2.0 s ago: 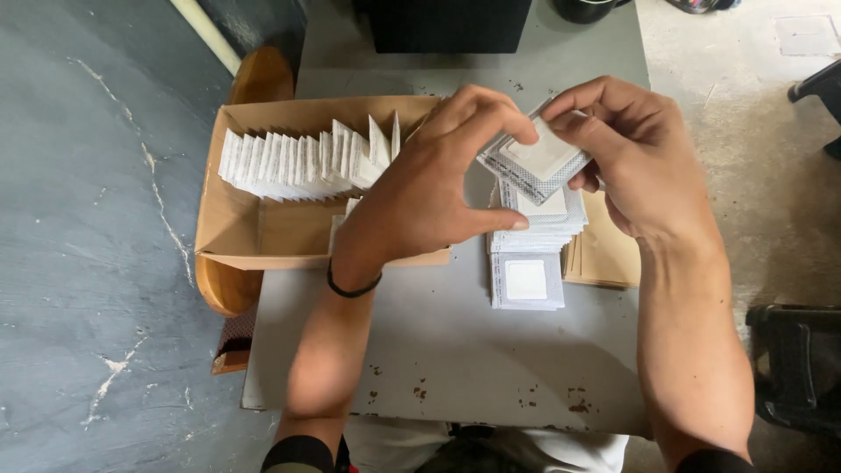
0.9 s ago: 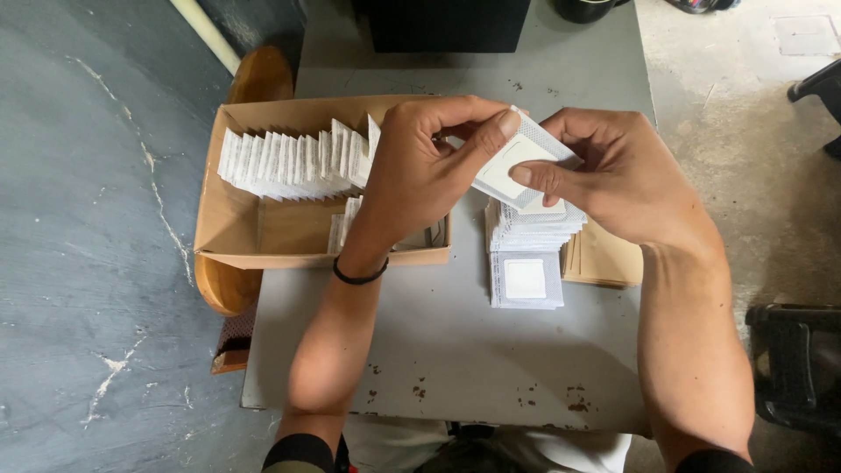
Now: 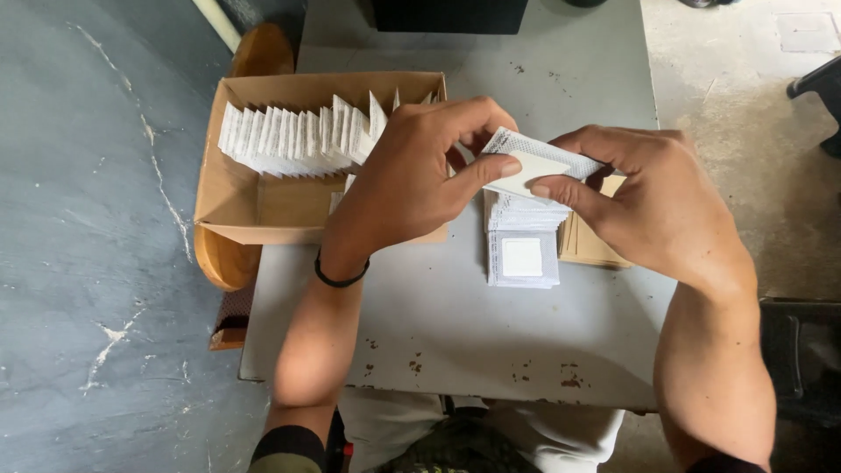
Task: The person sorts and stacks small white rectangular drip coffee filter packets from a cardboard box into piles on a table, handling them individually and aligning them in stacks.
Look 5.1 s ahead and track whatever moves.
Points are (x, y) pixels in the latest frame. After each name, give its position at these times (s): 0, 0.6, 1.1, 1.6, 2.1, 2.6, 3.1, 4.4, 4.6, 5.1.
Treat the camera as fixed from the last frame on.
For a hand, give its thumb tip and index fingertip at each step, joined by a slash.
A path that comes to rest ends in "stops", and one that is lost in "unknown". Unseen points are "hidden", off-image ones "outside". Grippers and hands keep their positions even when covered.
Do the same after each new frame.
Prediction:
white drip coffee filter packet: (536, 168) (530, 257) (527, 253) (529, 252) (527, 253) stops
white drip coffee filter packet: hidden hidden hidden hidden hidden hidden hidden hidden (337, 191) (340, 152)
left hand: (513, 160)/(509, 156) (491, 266)/(514, 263) (496, 279)/(515, 259) (503, 282)/(517, 253) (504, 284)/(514, 258) (334, 165)/(339, 169) (315, 211)/(327, 201) (339, 211)/(343, 198) (340, 209)/(347, 180) (330, 138)/(323, 148)
right hand: (537, 186)/(543, 169) (551, 271)/(543, 266) (547, 278)/(544, 272) (544, 280)/(550, 270) (546, 271)/(543, 265) (523, 270)/(525, 270) (470, 274)/(472, 272) (487, 278)/(489, 279) (487, 278)/(489, 279) (463, 219)/(452, 216)

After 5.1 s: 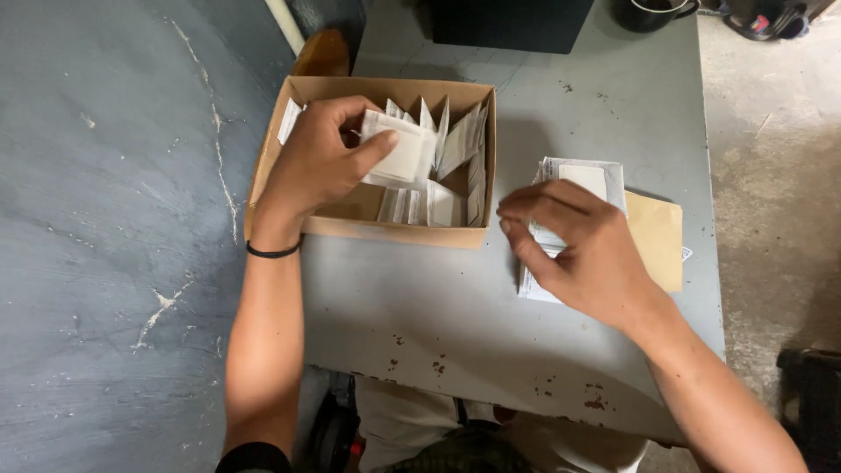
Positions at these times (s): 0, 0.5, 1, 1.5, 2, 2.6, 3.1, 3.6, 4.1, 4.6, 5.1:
white drip coffee filter packet: (398, 151) (531, 141) (570, 152) (584, 150) (581, 150) (587, 152) (588, 157) (590, 157) (591, 159) stops
left hand: (391, 138)/(383, 146) (522, 137)/(517, 137) (584, 129)/(572, 138) (593, 119)/(586, 131) (589, 109)/(580, 136) (600, 124)/(590, 138) (601, 118)/(590, 143) (600, 107)/(570, 145) (600, 109)/(571, 147) (596, 104)/(570, 140) (603, 119)/(593, 143)
right hand: (511, 223)/(501, 220) (549, 157)/(550, 142) (597, 144)/(595, 132) (608, 133)/(611, 120) (608, 130)/(614, 127) (603, 132)/(603, 133) (610, 118)/(613, 134) (612, 116)/(615, 137) (605, 125)/(608, 141) (609, 122)/(613, 140) (603, 132)/(608, 138)

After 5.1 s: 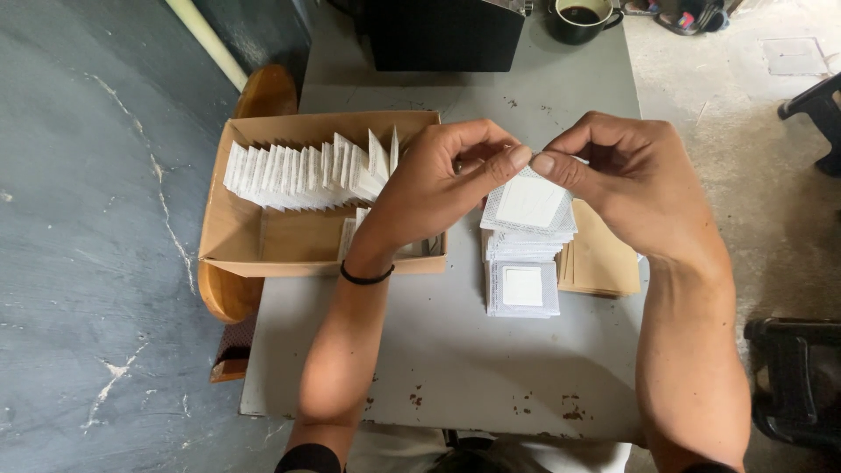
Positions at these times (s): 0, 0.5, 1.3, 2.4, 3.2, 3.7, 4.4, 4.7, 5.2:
white drip coffee filter packet: (530, 194) (527, 184) (543, 206) (538, 166) (537, 162) (524, 168) (512, 138) (505, 133) (528, 149)
left hand: (528, 156)/(524, 176) (532, 162)/(476, 183) (531, 217)/(503, 213) (521, 182)/(526, 170) (501, 150)/(489, 172) (510, 169)/(515, 167) (498, 139)/(455, 164) (491, 137)/(484, 146) (504, 144)/(467, 170)
right hand: (534, 163)/(540, 168) (540, 151)/(546, 164) (526, 163)/(534, 172) (541, 163)/(545, 158) (549, 155)/(556, 161) (567, 126)/(569, 157) (550, 184)/(550, 162) (581, 153)/(567, 147) (553, 158)/(564, 166)

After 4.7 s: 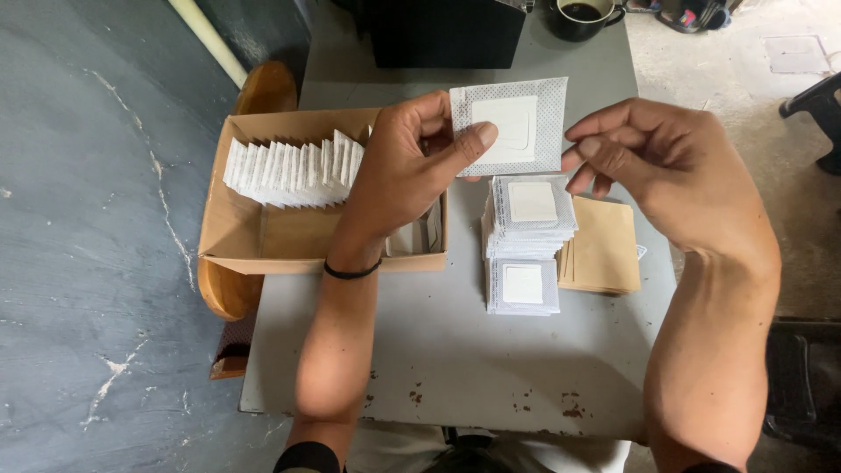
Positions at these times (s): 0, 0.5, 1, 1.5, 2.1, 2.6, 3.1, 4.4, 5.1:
white drip coffee filter packet: (507, 127) (530, 144) (530, 148) (537, 151) (539, 156) (537, 178) (536, 267) (520, 282) (520, 282)
left hand: (492, 132)/(486, 141) (506, 138)/(468, 165) (498, 143)/(477, 165) (504, 146)/(482, 168) (491, 154)/(489, 160) (521, 181)/(487, 197) (510, 269)/(496, 273) (491, 282)/(476, 261) (495, 268)/(491, 231)
right hand: (583, 148)/(569, 143) (555, 153)/(565, 162) (565, 149)/(573, 162) (562, 138)/(585, 160) (584, 125)/(586, 155) (571, 173)/(591, 138) (571, 271)/(600, 260) (576, 264)/(576, 247) (597, 260)/(570, 204)

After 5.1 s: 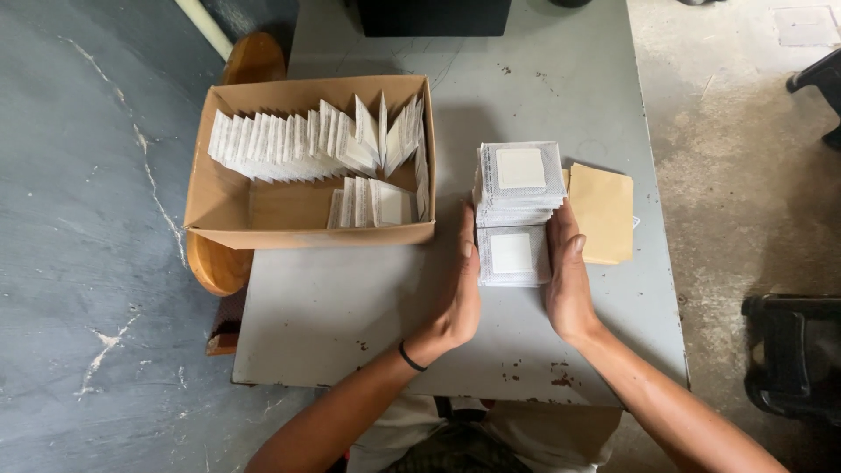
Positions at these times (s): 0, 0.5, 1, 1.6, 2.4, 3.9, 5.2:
white drip coffee filter packet: hidden hidden hidden hidden hidden (459, 121) (497, 142)
left hand: (480, 236)/(478, 201) (475, 237)/(479, 202) (496, 269)/(466, 211) (334, 165)/(336, 171) (316, 212)/(322, 205) (421, 88)/(392, 109) (488, 102)/(482, 120)
right hand: (579, 221)/(556, 169) (575, 224)/(551, 178) (582, 233)/(565, 175) (551, 229)/(547, 265) (404, 163)/(417, 208) (482, 137)/(487, 121) (527, 116)/(528, 105)

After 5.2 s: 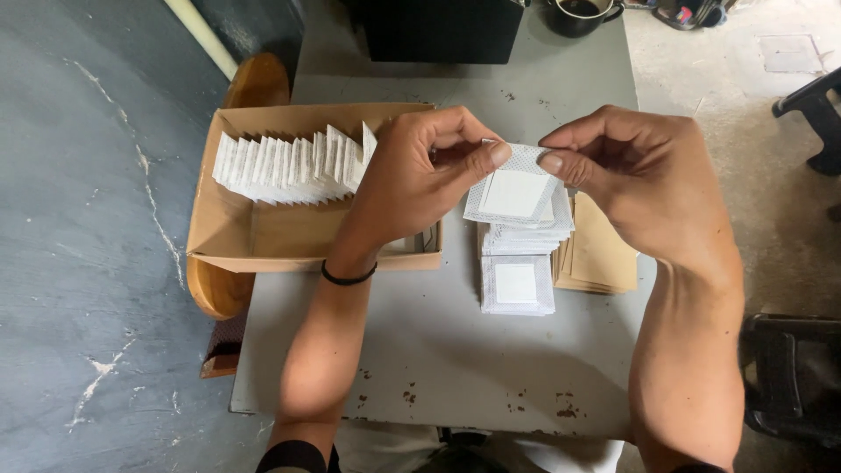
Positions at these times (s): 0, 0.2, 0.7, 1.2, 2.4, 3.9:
white drip coffee filter packet: (514, 185) (516, 189) (522, 188) (520, 187) (519, 181) (518, 166)
left hand: (509, 150)/(500, 164) (515, 157)/(510, 167) (519, 160)/(509, 173) (512, 148)/(503, 166) (526, 157)/(515, 171) (501, 165)/(502, 158)
right hand: (543, 160)/(543, 148) (541, 162)/(543, 154) (541, 154)/(547, 155) (534, 159)/(536, 157) (550, 148)/(552, 154) (561, 148)/(552, 129)

